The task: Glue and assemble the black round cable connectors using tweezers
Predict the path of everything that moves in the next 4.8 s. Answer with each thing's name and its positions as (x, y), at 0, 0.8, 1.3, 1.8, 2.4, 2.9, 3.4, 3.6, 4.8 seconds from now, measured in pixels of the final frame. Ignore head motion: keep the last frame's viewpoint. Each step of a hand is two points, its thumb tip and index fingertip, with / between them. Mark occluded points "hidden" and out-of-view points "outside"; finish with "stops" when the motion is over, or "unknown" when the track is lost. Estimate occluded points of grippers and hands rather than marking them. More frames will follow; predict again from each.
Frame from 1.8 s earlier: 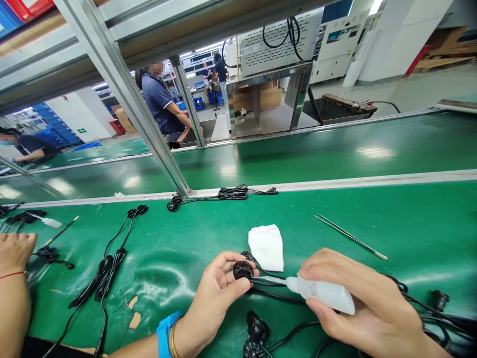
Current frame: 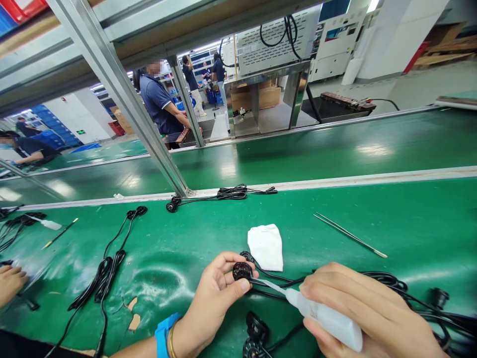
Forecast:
small glue bottle: (323, 315) (321, 316) (350, 286) (302, 246) (300, 250) stops
metal tweezers: (351, 236) (351, 236) (351, 236) (351, 236) (351, 236) (351, 236) (351, 236) (351, 236) (345, 228)
black round connector with cable: (241, 271) (242, 271) (242, 272) (244, 278) (246, 278) (249, 283) (249, 286) (248, 287) (243, 276)
left hand: (251, 280)/(246, 264) (252, 280)/(246, 264) (251, 279)/(246, 263) (255, 288)/(249, 270) (257, 288)/(251, 270) (257, 289)/(255, 270) (260, 297)/(255, 274) (258, 301)/(254, 278) (255, 287)/(248, 265)
right hand: (311, 303)/(305, 297) (312, 306)/(306, 300) (334, 275)/(329, 270) (297, 244)/(297, 243) (281, 281)/(275, 271) (270, 293)/(266, 298) (271, 296)/(267, 302) (269, 298)/(266, 304) (342, 232)/(338, 233)

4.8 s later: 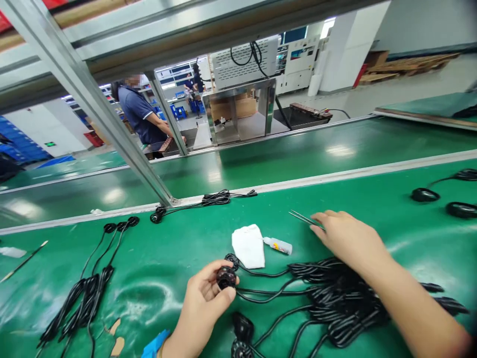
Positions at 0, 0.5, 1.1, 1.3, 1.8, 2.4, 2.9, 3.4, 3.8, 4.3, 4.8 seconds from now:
metal tweezers: (312, 222) (295, 262) (229, 296) (269, 287) (263, 291) (268, 297) (265, 294) (278, 278) (267, 301) (288, 305) (293, 217)
black round connector with cable: (227, 277) (227, 287) (228, 291) (230, 291) (229, 292) (232, 296) (232, 297) (232, 296) (234, 295) (229, 292) (229, 290)
left hand: (236, 286)/(231, 267) (237, 300)/(237, 276) (242, 304)/(243, 286) (241, 305)/(242, 283) (240, 308)/(245, 293) (241, 317)/(248, 298) (241, 318)/(247, 302) (241, 314)/(247, 297) (241, 316)/(246, 292) (236, 309)/(241, 285) (237, 305)/(238, 280)
right hand: (310, 226)/(307, 227) (277, 263)/(273, 268) (251, 301)/(237, 304) (258, 287)/(248, 291) (255, 294)/(246, 300) (260, 303)/(253, 313) (258, 300)/(246, 305) (262, 285)/(252, 290) (256, 302)/(242, 301) (262, 304)/(255, 301) (297, 221)/(301, 222)

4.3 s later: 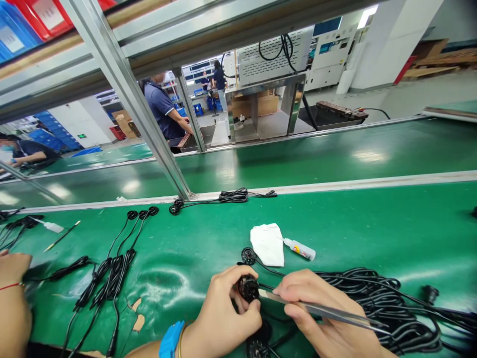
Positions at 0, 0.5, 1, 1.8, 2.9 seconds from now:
metal tweezers: (322, 311) (320, 222) (333, 238) stops
black round connector with cable: (248, 288) (247, 287) (249, 277) (255, 280) (241, 274)
left hand: (255, 307)/(260, 283) (256, 303)/(257, 278) (263, 291)/(256, 264) (256, 291)/(262, 274) (231, 249)/(227, 229)
right hand: (288, 306)/(282, 301) (325, 226)/(329, 228) (275, 296)/(268, 296) (274, 292)/(273, 300) (281, 282)/(272, 282)

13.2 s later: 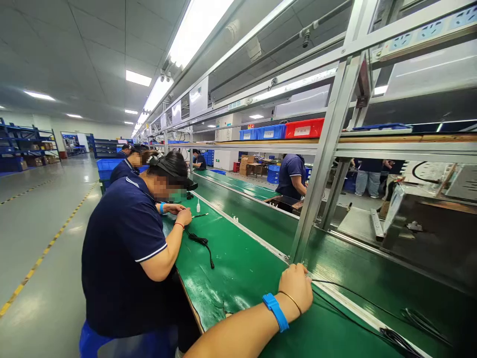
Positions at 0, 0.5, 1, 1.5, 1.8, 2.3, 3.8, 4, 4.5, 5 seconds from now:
black round connector with cable: (304, 276) (339, 337) outside outside outside outside outside outside outside outside
left hand: (315, 280)/(312, 272) outside outside outside outside outside outside outside outside outside

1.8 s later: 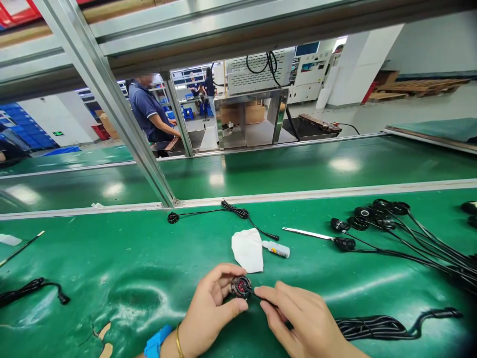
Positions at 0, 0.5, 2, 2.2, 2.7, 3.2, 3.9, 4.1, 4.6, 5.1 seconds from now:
black round connector with cable: (241, 288) (244, 291) (247, 290) (248, 293) (252, 298) (253, 298) (254, 305) (254, 306) (255, 301) (254, 306)
left hand: (251, 306)/(243, 275) (247, 301)/(253, 273) (246, 293)/(249, 269) (246, 293)/(251, 272) (250, 293)/(260, 279) (250, 297)/(257, 279) (253, 300)/(261, 284) (252, 295)/(265, 288) (251, 297)/(259, 283) (254, 299)/(266, 290)
right hand: (269, 301)/(256, 293) (271, 314)/(248, 295) (272, 293)/(265, 292) (269, 296)/(262, 294) (269, 302)/(264, 308) (272, 299)/(271, 309) (276, 301)/(269, 307) (273, 308)/(274, 318) (272, 301)/(277, 318) (272, 301)/(270, 309)

